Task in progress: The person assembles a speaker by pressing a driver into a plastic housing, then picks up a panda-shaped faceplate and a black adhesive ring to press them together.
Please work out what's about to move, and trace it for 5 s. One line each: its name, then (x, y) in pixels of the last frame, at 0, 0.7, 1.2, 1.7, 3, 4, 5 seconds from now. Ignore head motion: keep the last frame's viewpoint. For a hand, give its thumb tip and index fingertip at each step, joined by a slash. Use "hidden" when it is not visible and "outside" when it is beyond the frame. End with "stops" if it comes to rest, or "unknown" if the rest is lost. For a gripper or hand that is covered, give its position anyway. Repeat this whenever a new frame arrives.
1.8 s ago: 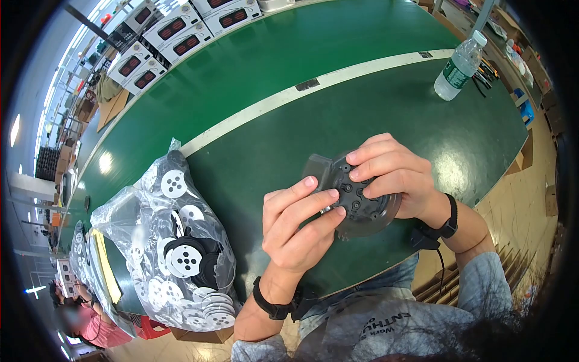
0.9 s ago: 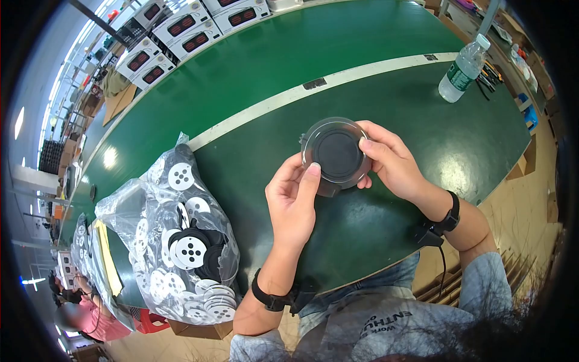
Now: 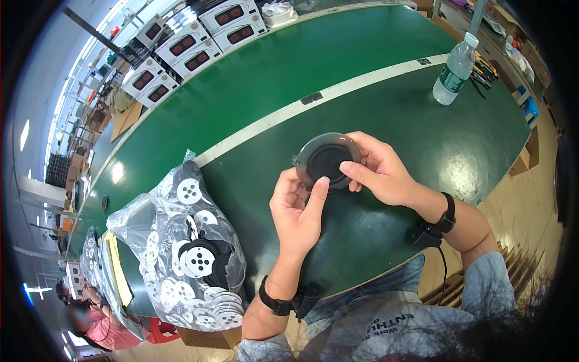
round dark gray plastic housing with black center: (328, 161) (263, 126) (207, 51) stops
white-faced black adhesive disc with holes: (199, 262) (199, 262) (199, 262) (199, 262) (191, 268) (320, 157) (316, 162)
left hand: (325, 180)/(316, 170) (318, 169)/(310, 163) (318, 171)/(312, 167) (313, 177)/(308, 175) (191, 288)/(182, 296) (314, 178)/(315, 171) (309, 176)/(314, 174)
right hand: (344, 167)/(334, 145) (318, 95)/(314, 98) (317, 169)/(312, 167) (315, 169)/(309, 169) (311, 180)/(308, 178) (333, 165)/(329, 157) (325, 172)/(321, 166)

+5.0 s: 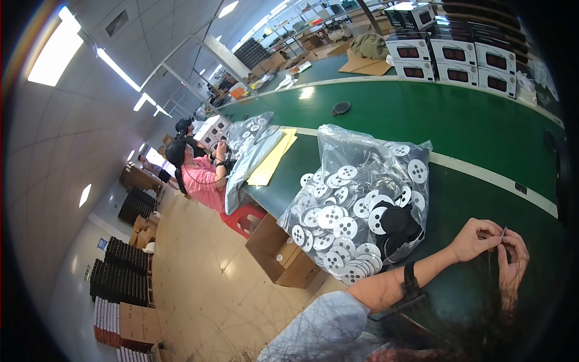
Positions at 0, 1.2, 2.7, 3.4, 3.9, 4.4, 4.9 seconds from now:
left hand: (497, 240)/(498, 241) (494, 242)/(498, 239) (494, 233)/(497, 231) (494, 237)/(500, 228) (494, 242)/(498, 234) stops

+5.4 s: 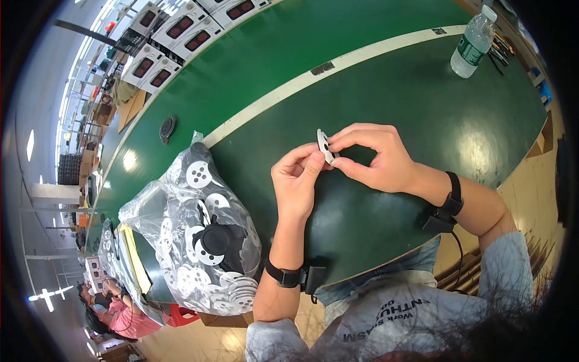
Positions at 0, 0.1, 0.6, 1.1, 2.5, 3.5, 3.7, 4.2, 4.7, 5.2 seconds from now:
left hand: (320, 153)/(322, 145) (319, 154)/(322, 146) (320, 154)/(323, 145) (321, 155)/(325, 149) (327, 159)/(329, 153) stops

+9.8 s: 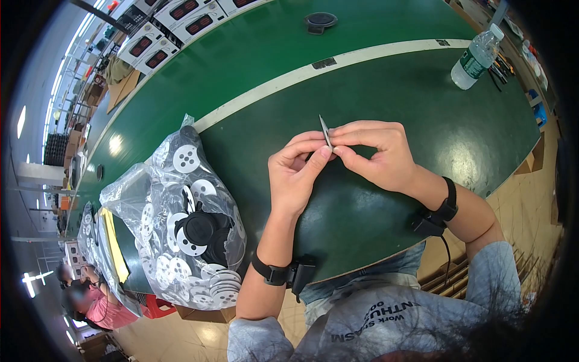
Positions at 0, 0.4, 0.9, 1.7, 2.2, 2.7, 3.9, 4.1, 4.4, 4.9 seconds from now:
white-faced black adhesive disc with holes: (326, 133) (326, 133) (327, 134) (327, 135) (327, 135) (326, 133) (327, 117) (329, 117) (328, 122) (327, 136)
left hand: (326, 151)/(328, 144) (327, 151)/(328, 144) (327, 151)/(328, 145) (328, 151)/(329, 144) (327, 150)/(328, 144) (325, 151)/(326, 145) (323, 151)/(321, 149) (322, 151)/(321, 151) (325, 156)/(322, 154) (329, 152)/(330, 147)
right hand: (343, 149)/(336, 141) (344, 148)/(336, 141) (344, 149)/(336, 141) (344, 148)/(336, 141) (344, 148)/(337, 141) (343, 149)/(337, 141) (353, 118)/(345, 111) (355, 116)/(347, 108) (352, 124)/(346, 118) (343, 144)/(337, 140)

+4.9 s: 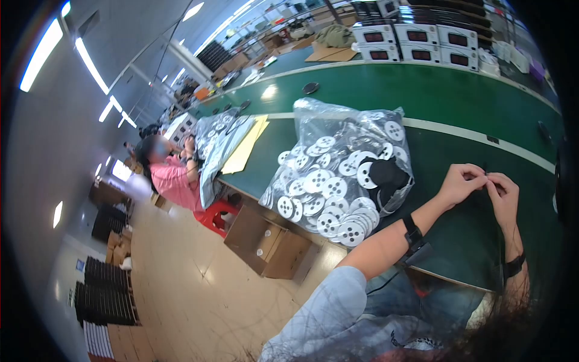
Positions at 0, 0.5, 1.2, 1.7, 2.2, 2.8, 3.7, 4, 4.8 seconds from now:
right hand: (490, 183)/(488, 179) (490, 183)/(489, 179) (491, 181)/(488, 179) (492, 185)/(491, 180) (494, 186)/(492, 183) (494, 187)/(493, 183) (493, 187)/(493, 182) (493, 185)/(494, 183) (489, 192)/(494, 191)

